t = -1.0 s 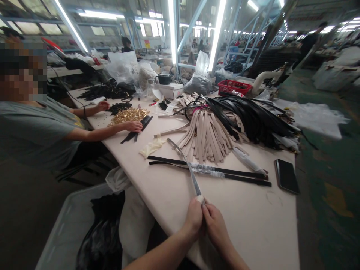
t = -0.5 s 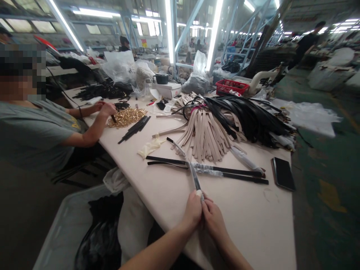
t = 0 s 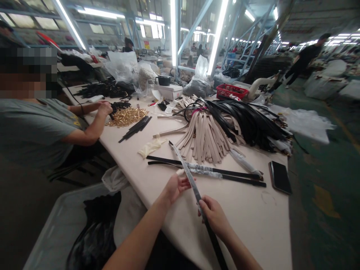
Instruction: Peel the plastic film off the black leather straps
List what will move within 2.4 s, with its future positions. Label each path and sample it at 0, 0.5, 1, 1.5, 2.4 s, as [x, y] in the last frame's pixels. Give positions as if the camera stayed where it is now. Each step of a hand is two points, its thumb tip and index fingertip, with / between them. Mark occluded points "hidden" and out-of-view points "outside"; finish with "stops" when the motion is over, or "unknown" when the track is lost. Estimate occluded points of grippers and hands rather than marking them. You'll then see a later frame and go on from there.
black leather strap: [201, 204] [187, 204] [195, 174] [213, 171] [201, 169]
left hand: [186, 173]/[193, 177] [191, 153]/[193, 155] [199, 174]/[202, 175] [186, 185]/[190, 183] [175, 171]/[177, 162]
right hand: [200, 201]/[200, 210] [202, 180]/[201, 170] [255, 144]/[244, 146] [313, 168]/[299, 167] [231, 173]/[231, 172]

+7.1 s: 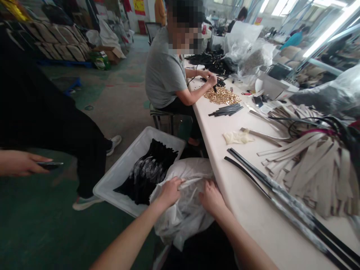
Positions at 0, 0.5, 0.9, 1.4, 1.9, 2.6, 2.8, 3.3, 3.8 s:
white woven sack: [183, 202] [172, 203] [165, 204] [176, 192] [184, 184] [189, 184] [192, 178] [190, 189] [184, 186]
left hand: [177, 189]/[184, 184] [151, 161]/[152, 160] unknown
right hand: [203, 193]/[205, 183] [204, 205]/[203, 188] [194, 205]/[188, 189] [218, 174]/[218, 170] [234, 167]/[229, 171] [231, 178]/[227, 177] [217, 205]/[217, 201] [211, 169]/[208, 171] [192, 186]/[192, 169]

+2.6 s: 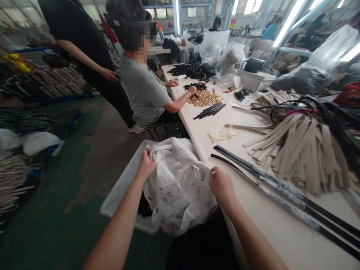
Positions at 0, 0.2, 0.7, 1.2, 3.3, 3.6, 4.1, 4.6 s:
white woven sack: [177, 187] [177, 180] [175, 191] [175, 190] [163, 180] [162, 180] [167, 189] [164, 200]
bunch of clear plastic film strips: hidden hidden hidden hidden [181, 170] [181, 172] [186, 182] [199, 176]
left hand: [157, 160]/[151, 151] [171, 196]/[170, 180] [173, 168]/[174, 163] [179, 174]/[182, 171] [186, 187]/[187, 172] [183, 194]/[181, 176] [183, 194]/[167, 165] [181, 194]/[173, 166]
right hand: [214, 175]/[212, 174] [200, 202]/[201, 198] [189, 170]/[187, 171] [181, 188]/[180, 173] [186, 173]/[183, 170] [187, 172]/[184, 171] unknown

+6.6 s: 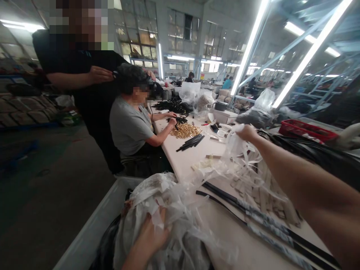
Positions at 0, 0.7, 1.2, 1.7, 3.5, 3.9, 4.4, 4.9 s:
white woven sack: [157, 225] [157, 229] [156, 228] [155, 231] [160, 227] [161, 230] [165, 236] [165, 236]
bunch of clear plastic film strips: [239, 161] [231, 166] [222, 167] hidden [225, 167] stops
single clear plastic film strip: hidden hidden hidden hidden [218, 196] [218, 196] [231, 196] [249, 232]
left hand: [166, 226]/[168, 208] [177, 214]/[173, 190] [175, 223]/[174, 204] [168, 229]/[169, 207] [165, 235]/[172, 228] [163, 239]/[168, 234] [236, 242]/[238, 240] [256, 231]/[251, 230]
right hand: [237, 125]/[238, 125] [199, 189]/[186, 174] [225, 143]/[224, 141] unknown

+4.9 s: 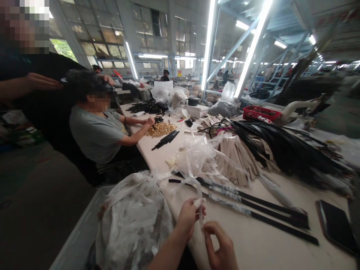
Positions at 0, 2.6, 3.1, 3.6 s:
single clear plastic film strip: [200, 202] [197, 197] [202, 202] [207, 208]
left hand: [203, 200]/[204, 201] [201, 202]/[200, 204] [210, 209]/[206, 212] [212, 209]/[211, 215]

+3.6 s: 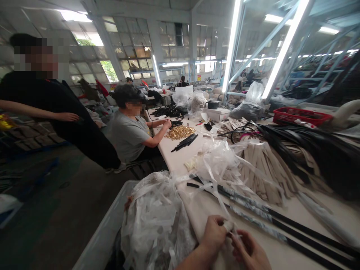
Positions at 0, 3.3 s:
single clear plastic film strip: [227, 218] [225, 207]
left hand: [233, 219]/[231, 226] [232, 218]/[230, 217]
right hand: [233, 234]/[231, 232] [247, 215]/[248, 210]

